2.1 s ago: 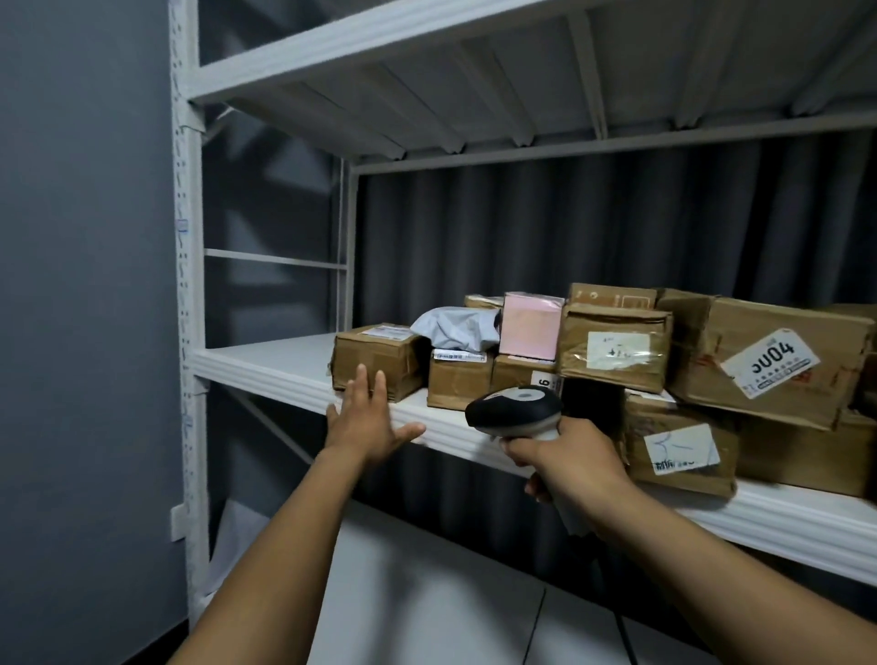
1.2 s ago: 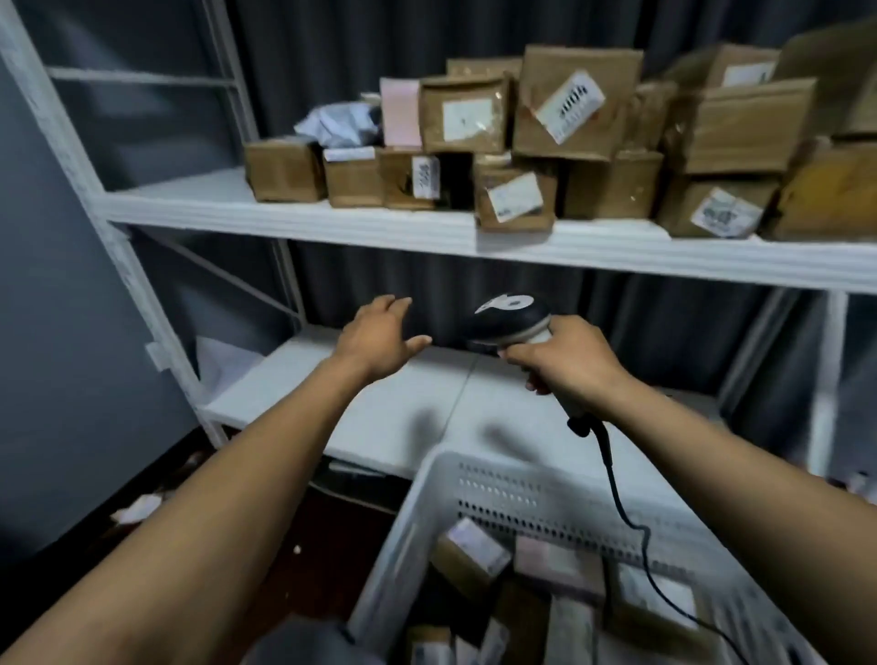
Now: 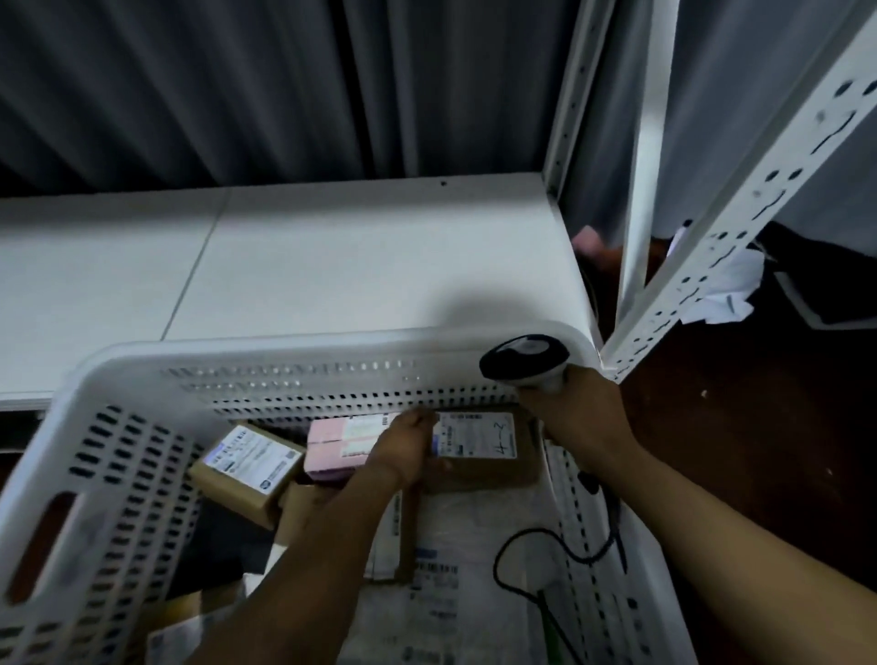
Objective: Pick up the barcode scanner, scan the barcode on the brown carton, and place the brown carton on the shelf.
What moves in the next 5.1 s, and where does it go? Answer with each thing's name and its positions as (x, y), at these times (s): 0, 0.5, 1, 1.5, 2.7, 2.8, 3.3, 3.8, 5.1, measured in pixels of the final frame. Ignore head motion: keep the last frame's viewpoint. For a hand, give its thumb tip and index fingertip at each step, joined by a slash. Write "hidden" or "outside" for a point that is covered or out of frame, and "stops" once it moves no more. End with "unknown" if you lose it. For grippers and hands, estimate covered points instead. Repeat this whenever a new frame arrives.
black and grey barcode scanner: (528, 363) (513, 395) (517, 356) (451, 431) (373, 361) (368, 362) (377, 372) hidden hidden
brown carton marked 4-2 and 3006: (480, 447) (484, 461) (437, 455) (220, 480) (17, 489) (21, 484) outside hidden hidden
left hand: (440, 446)/(431, 417) (453, 495)/(432, 413) (409, 540)/(347, 409) (173, 585)/(44, 406) (40, 597)/outside (45, 590)/outside outside unknown
right hand: (522, 392)/(543, 410) (509, 417)/(525, 430) (493, 388)/(513, 404) (385, 480)/(383, 434) (346, 428)/(368, 464) (345, 427)/(372, 472) (290, 457)/(324, 418) unknown

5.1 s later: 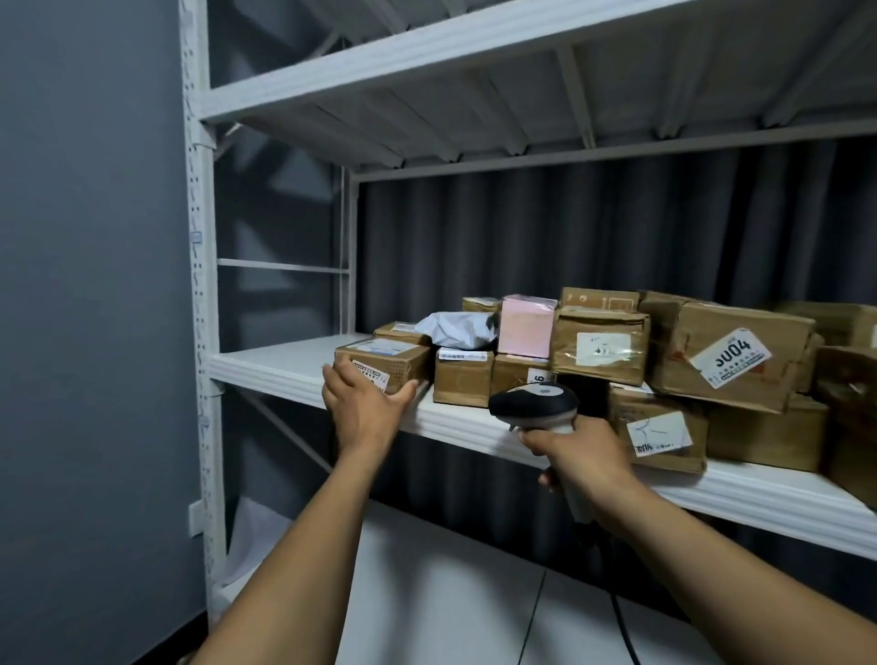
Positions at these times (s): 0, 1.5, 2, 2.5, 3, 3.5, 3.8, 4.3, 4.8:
black and grey barcode scanner: (537, 410) outside outside outside outside outside outside outside outside
brown carton marked 4-2 and 3006: (382, 365) (410, 373) stops
left hand: (415, 383)/(338, 360) outside/(538, 598) outside outside outside outside outside outside outside
right hand: (519, 430)/(530, 436) outside outside outside outside outside outside outside outside

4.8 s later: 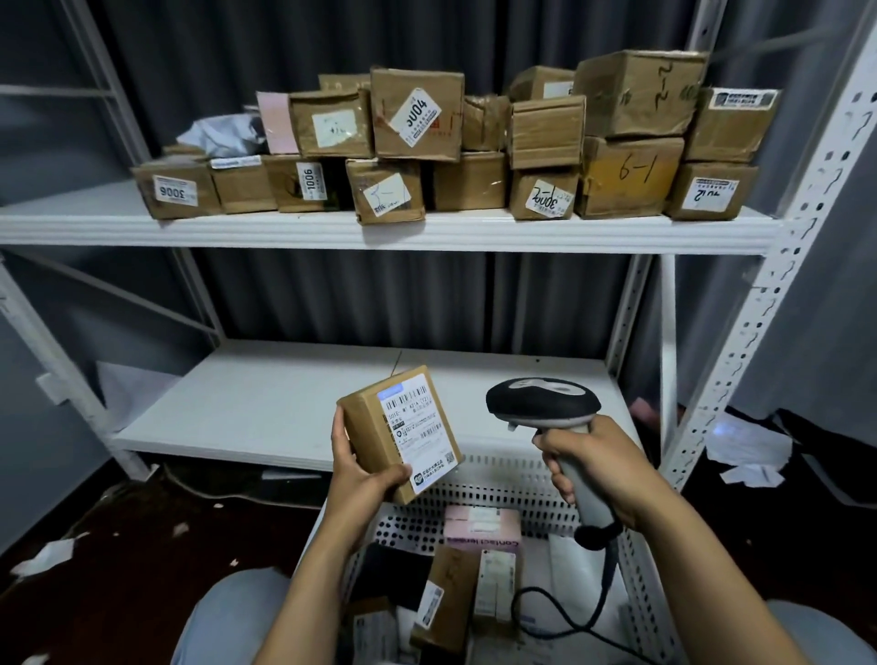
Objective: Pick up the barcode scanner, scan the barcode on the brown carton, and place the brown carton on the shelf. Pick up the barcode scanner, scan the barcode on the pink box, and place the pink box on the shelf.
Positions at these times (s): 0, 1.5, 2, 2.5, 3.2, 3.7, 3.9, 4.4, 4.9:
black and grey barcode scanner: (547, 409) (365, 316) (225, 214) (251, 149) (263, 150) (271, 161) (274, 163) (339, 214) (483, 403)
brown carton with pale square sticker: (400, 433) (305, 342) (141, 255) (102, 125) (153, 130) (164, 130) stops
left hand: (408, 473)/(344, 401) (278, 336)/(289, 324) (109, 235)/(96, 250) (68, 97)/(53, 114) (144, 128)/(80, 100) (211, 171)/(172, 136) (214, 172)/(178, 138) (282, 235)/(261, 201) (397, 441)/(391, 413)
right hand: (536, 444)/(546, 456) (341, 347)/(341, 332) (206, 243)/(210, 241) (240, 174)/(252, 179) (255, 177)/(263, 181) (261, 185)/(273, 192) (268, 188)/(277, 192) (336, 241)/(343, 245) (483, 431)/(487, 422)

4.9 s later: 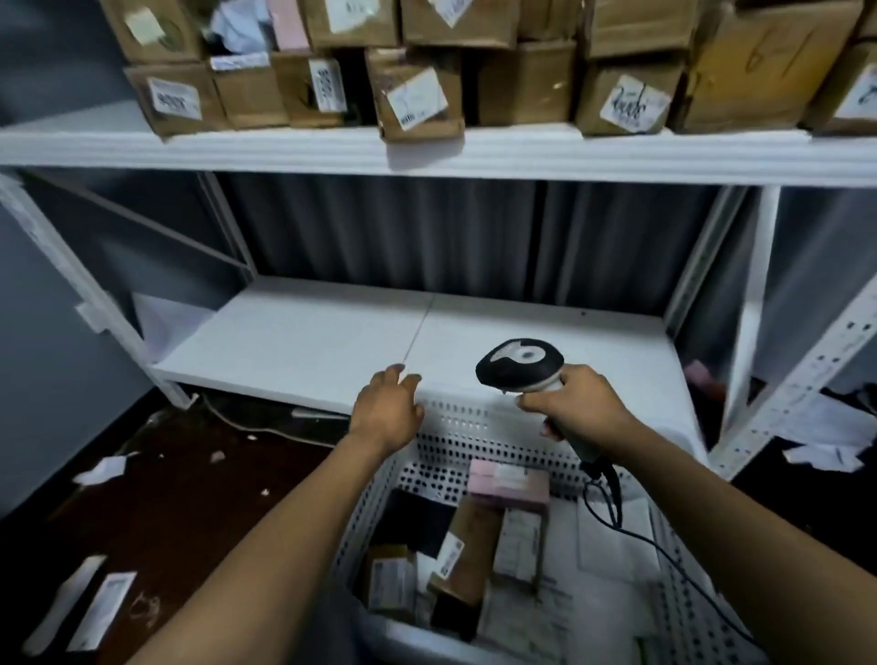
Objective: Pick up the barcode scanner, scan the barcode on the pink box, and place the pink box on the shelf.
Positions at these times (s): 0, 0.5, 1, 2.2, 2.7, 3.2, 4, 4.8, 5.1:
black and grey barcode scanner: (522, 369) (572, 450) (546, 473) (666, 407) (703, 371) (653, 374) (657, 378) outside outside
pink box with printed lettering: (508, 484) (508, 484) (505, 482) (532, 418) (530, 385) (470, 374) (454, 371) (717, 192) (827, 65)
left hand: (420, 401)/(414, 369) (484, 481)/(481, 453) (489, 497)/(481, 470) (454, 397)/(450, 385) (466, 403)/(459, 356) (440, 419)/(401, 352) (431, 415)/(379, 350) (681, 138)/(609, 150) (785, 96)/(689, 18)
right hand: (519, 402)/(524, 392) (569, 479)/(583, 484) (538, 486)/(543, 479) (626, 420)/(629, 400) (655, 386)/(657, 368) (638, 416)/(645, 424) (640, 421)/(657, 440) outside outside

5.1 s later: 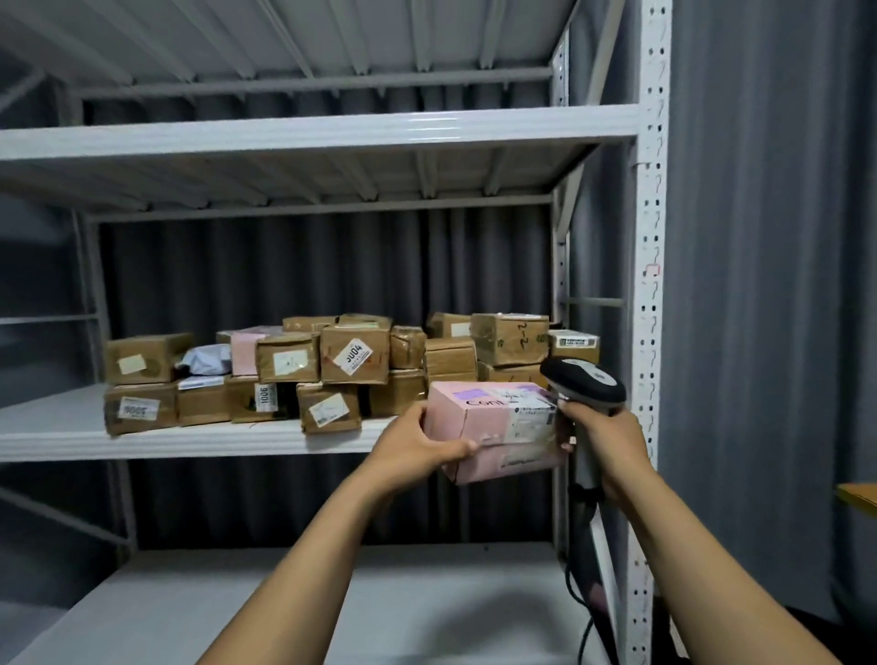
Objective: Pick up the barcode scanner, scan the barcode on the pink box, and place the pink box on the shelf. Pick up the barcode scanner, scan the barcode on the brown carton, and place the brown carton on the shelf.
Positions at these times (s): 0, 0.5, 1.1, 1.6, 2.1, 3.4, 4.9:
black and grey barcode scanner: (584, 389) (570, 315) (524, 325) (529, 331) (512, 343) outside (524, 638)
pink box with printed lettering: (493, 431) (443, 310) (417, 294) (427, 314) (416, 312) stops
narrow brown carton with long white label: outside outside outside outside outside outside (466, 648)
left hand: (479, 445)/(448, 405) (463, 309)/(399, 294) (442, 305)/(412, 284) (426, 308)/(419, 281) (427, 331)/(422, 318) outside outside/(439, 649)
right hand: (558, 405)/(563, 395) (550, 331)/(556, 330) (512, 337)/(517, 336) (517, 346)/(521, 341) (498, 359)/(505, 360) outside (503, 661)/(502, 639)

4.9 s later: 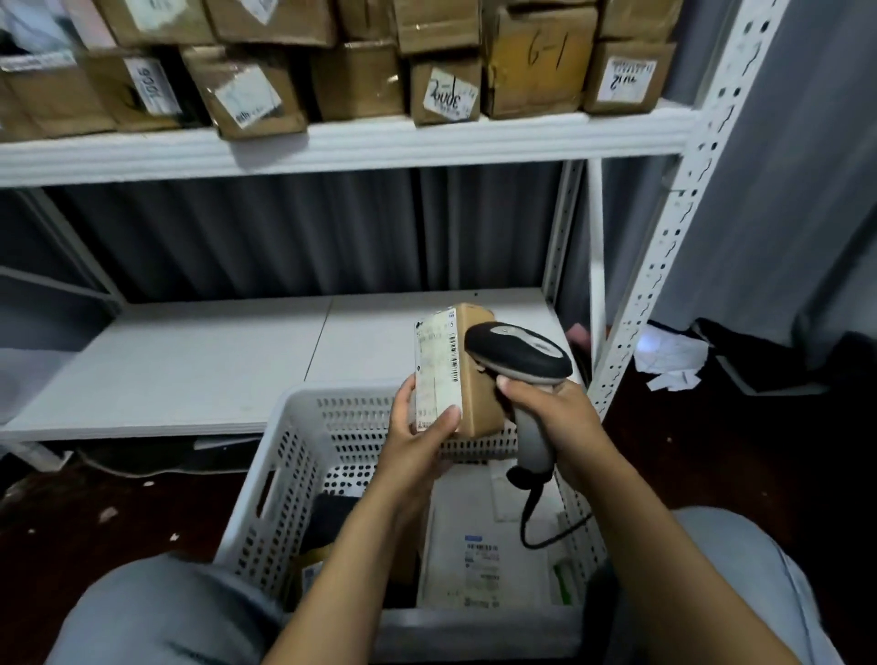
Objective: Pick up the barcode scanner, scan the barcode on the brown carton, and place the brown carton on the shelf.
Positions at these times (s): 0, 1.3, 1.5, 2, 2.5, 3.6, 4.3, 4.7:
black and grey barcode scanner: (522, 362) (483, 346) (481, 341) (373, 238) (312, 118) outside outside (412, 134)
narrow brown carton with long white label: (456, 372) (327, 352) (327, 348) (272, 294) (183, 174) outside outside outside
left hand: (464, 409)/(427, 373) (315, 378)/(281, 337) (314, 374)/(281, 335) (197, 281)/(191, 269) (200, 214)/(114, 129) outside outside (281, 142)/(244, 91)
right hand: (497, 382)/(497, 363) (480, 383)/(499, 390) (478, 379)/(496, 387) (351, 277)/(347, 253) (274, 144)/(290, 141) outside/(351, 2) (336, 11)/(349, 4) (398, 173)/(410, 179)

